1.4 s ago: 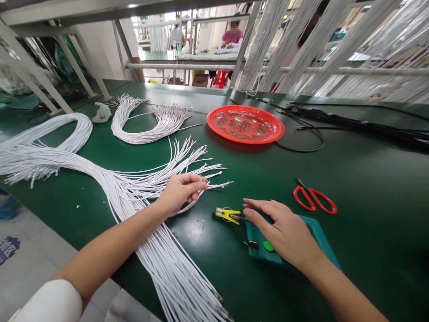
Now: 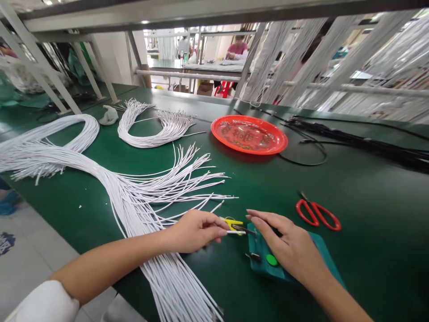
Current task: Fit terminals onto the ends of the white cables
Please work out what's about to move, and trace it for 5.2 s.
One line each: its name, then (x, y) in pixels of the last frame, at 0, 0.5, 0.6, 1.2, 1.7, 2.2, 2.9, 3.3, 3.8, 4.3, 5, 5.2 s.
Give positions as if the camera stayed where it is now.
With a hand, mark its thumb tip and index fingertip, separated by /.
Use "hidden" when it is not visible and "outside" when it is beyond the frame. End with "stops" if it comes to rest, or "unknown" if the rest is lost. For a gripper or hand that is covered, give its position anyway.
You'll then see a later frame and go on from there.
white cable: (229, 232) (228, 228) (227, 227) (217, 212) (219, 218) (223, 216) (227, 218) (221, 219) (220, 216) (220, 213) (220, 210) (221, 214)
left hand: (225, 230)/(229, 233) (230, 228)/(234, 234) (229, 225)/(233, 232) (223, 212)/(224, 220) (219, 218)/(222, 224) (219, 217)/(224, 224) (220, 217)/(227, 221) (222, 218)/(225, 222) (221, 213)/(221, 217) stops
right hand: (254, 219)/(246, 215) (240, 232)/(234, 232) (237, 229)/(232, 229) (225, 211)/(222, 212) (226, 223)/(222, 220) (242, 220)/(236, 213) (234, 218)/(236, 229) (224, 218)/(222, 219) (227, 218)/(225, 221) (228, 215)/(226, 214) (231, 222)/(230, 226) (226, 215)/(224, 212)

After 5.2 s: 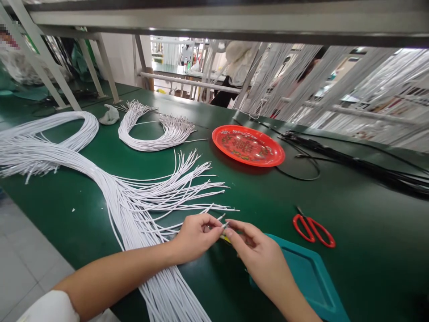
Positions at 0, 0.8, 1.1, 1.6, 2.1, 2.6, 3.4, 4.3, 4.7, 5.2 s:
white cable: (223, 226) (220, 231) (219, 231) (218, 232) (217, 234) (216, 233) (220, 229) (205, 203) hidden hidden
left hand: (222, 228)/(222, 230) (220, 236)/(228, 225) (222, 238)/(225, 224) (220, 239)/(227, 226) (223, 243)/(222, 226) (222, 240)/(222, 226) (222, 236)/(226, 220) (212, 203)/(208, 205) (212, 215)/(211, 204) (204, 307)/(199, 301)
right hand: (229, 228)/(226, 225) (243, 244)/(239, 238) (244, 242)/(245, 245) (244, 240)/(244, 245) (243, 241)/(244, 245) (236, 248)/(238, 233) (224, 226)/(222, 233) (242, 243)/(237, 238) (242, 245)/(235, 231) (240, 243)/(237, 233)

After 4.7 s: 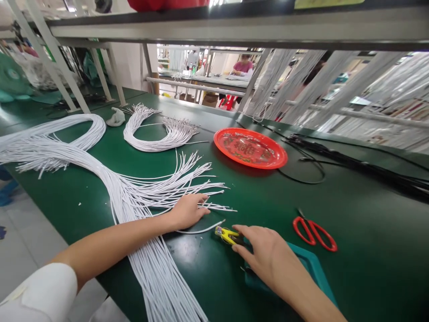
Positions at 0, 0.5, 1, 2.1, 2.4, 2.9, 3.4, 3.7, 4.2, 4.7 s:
white cable: hidden (201, 296) (227, 231) (218, 226) (218, 227) (218, 226) (218, 229) (219, 225) (217, 229) (215, 229)
left hand: (209, 213)/(209, 202) (197, 298)/(193, 292) (226, 235)/(226, 237) (218, 227)/(219, 234) (214, 229)/(215, 236) (216, 226)/(218, 234) (215, 229)/(221, 233) (216, 228)/(220, 230) (219, 234)/(217, 234) (213, 238)/(221, 223)
right hand: (238, 242)/(232, 229) (236, 241)/(234, 231) (249, 235)/(242, 229) (224, 228)/(221, 226) (222, 233)/(218, 235) (222, 229)/(219, 227) (222, 230)/(220, 239) (227, 226)/(223, 225) (234, 235)/(231, 238) (237, 241)/(234, 236)

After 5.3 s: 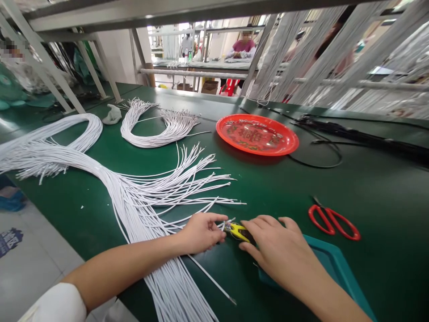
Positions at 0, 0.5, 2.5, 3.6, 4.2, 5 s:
white cable: hidden hidden (237, 226) (225, 219) (223, 220) (234, 232)
left hand: (225, 237)/(228, 219) (222, 225)/(220, 207) (232, 227)/(240, 226) (227, 223)/(230, 227) (222, 220)/(227, 225) (229, 231)/(235, 235)
right hand: (247, 238)/(243, 229) (240, 239)/(241, 221) (272, 221)/(267, 214) (230, 221)/(227, 220) (237, 232)/(233, 232) (236, 230)/(242, 248)

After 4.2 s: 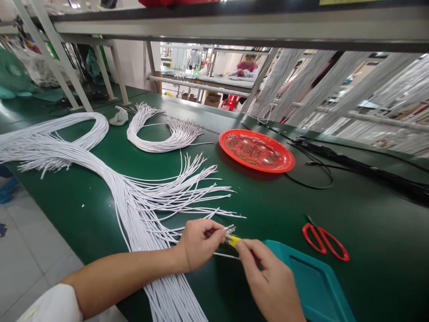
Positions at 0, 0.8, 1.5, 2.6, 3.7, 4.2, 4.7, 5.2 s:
white cable: (226, 230) (236, 243) (228, 234) (224, 232) (207, 233) hidden hidden hidden
white cable: hidden hidden hidden hidden hidden (237, 258) (227, 231) (210, 231)
left hand: (225, 230)/(229, 235) (232, 242)/(237, 246) (228, 237)/(230, 240) (226, 238)/(225, 240) (221, 216)/(216, 220) (241, 261)/(236, 258) (229, 232)/(229, 239) (223, 219)/(221, 223)
right hand: (239, 243)/(235, 243) (238, 242)/(243, 260) (233, 236)/(228, 237) (243, 243)/(239, 244) (231, 257)/(221, 257) unknown

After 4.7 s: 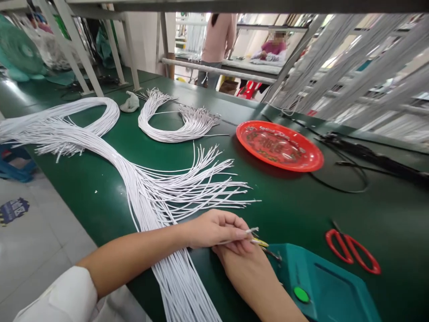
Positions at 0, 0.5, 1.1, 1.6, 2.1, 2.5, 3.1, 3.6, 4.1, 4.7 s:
yellow spring clip: (260, 243) (255, 242) (250, 241) (249, 240) (258, 239) (254, 242) stops
white cable: (248, 232) (226, 228) (237, 225) (233, 224) (238, 233) (237, 229) (236, 233) (235, 234) (234, 223) (234, 222)
left hand: (252, 234)/(248, 239) (245, 218)/(240, 221) (238, 229)/(234, 232) (231, 234)/(240, 219) (245, 237)/(244, 225) (236, 235)/(240, 221) (239, 244)/(242, 227) (238, 242)/(243, 229) (234, 231)/(233, 210) (245, 223)/(241, 218)
right hand: (216, 244)/(208, 238) (243, 241)/(229, 230) (257, 251)/(249, 231) (263, 253)/(257, 240) (245, 227)/(242, 238) (255, 245)/(256, 234) (266, 250)/(261, 251) (258, 251)/(256, 233) (251, 247)/(255, 228) (266, 252)/(262, 232)

